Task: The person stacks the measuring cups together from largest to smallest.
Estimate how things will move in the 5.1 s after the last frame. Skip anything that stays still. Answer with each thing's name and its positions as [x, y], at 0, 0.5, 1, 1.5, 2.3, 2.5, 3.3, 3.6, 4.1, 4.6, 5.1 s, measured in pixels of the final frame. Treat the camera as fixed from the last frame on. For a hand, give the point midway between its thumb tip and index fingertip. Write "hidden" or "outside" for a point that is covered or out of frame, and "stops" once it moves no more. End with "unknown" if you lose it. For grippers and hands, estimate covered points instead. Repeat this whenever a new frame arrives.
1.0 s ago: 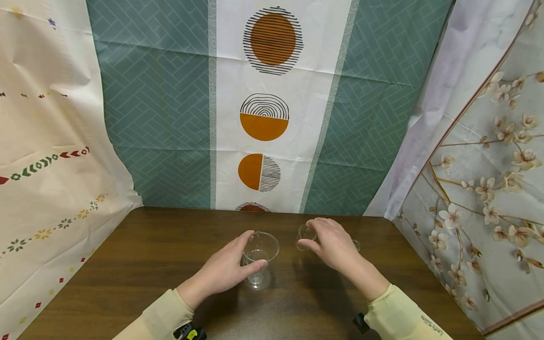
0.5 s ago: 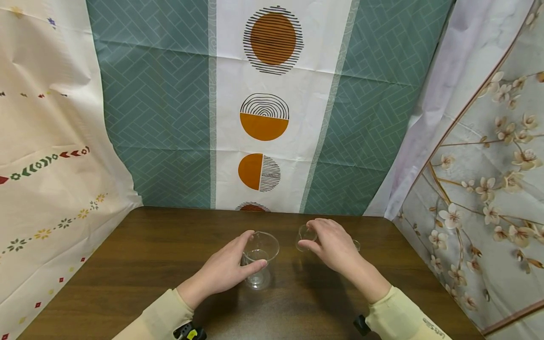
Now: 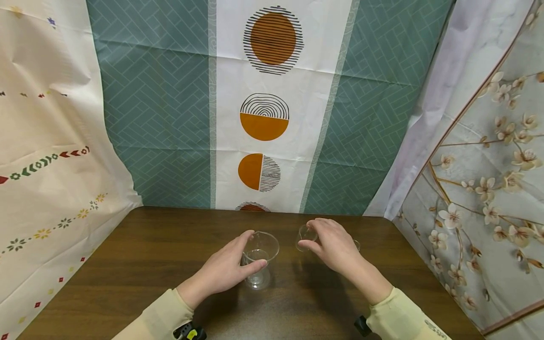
medium clear glass measuring cup: [307, 241] [305, 240] [304, 239] [303, 239] [297, 237] [296, 236] [287, 235] [283, 235] [280, 235] [273, 237] [267, 240]
right hand: [301, 237] [301, 238] [299, 237] [298, 237] [291, 235] [290, 234] [280, 232] [277, 232] [273, 234] [267, 235] [261, 237]

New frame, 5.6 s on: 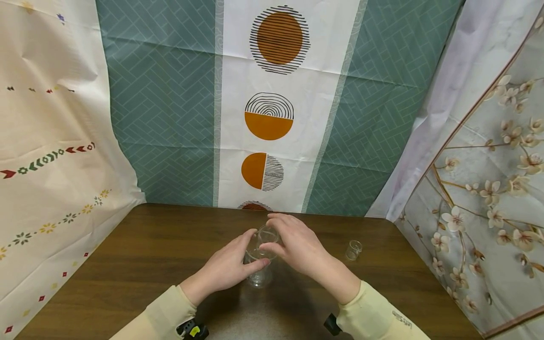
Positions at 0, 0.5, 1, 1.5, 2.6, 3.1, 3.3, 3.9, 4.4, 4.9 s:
medium clear glass measuring cup: [268, 242] [266, 244] [265, 245] [265, 247] [263, 251] [262, 253] [262, 254] [261, 258] stops
right hand: [261, 238] [260, 240] [260, 242] [259, 242] [257, 248] [257, 251] [257, 253] stops

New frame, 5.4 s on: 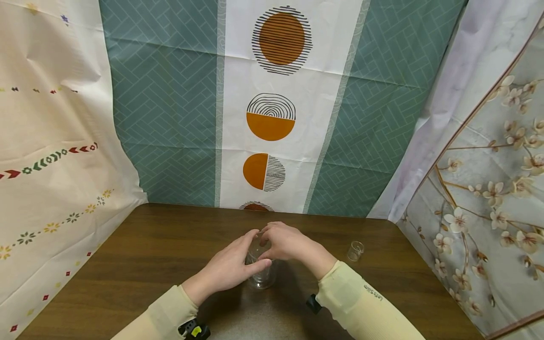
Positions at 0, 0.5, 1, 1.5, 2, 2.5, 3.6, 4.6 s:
right hand: [258, 256] [257, 254] [257, 252] [257, 251] [258, 248] [260, 246] [263, 241] [268, 235]

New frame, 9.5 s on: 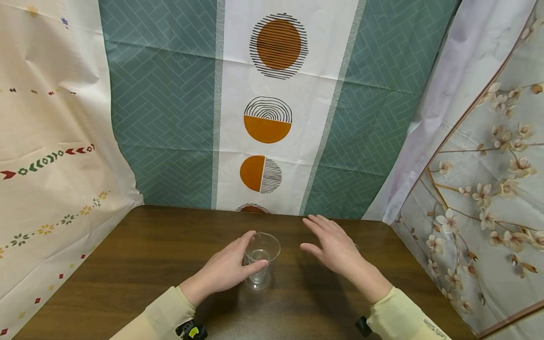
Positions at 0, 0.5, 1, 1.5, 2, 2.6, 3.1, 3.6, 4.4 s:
right hand: [301, 234] [309, 234] [315, 233] unknown

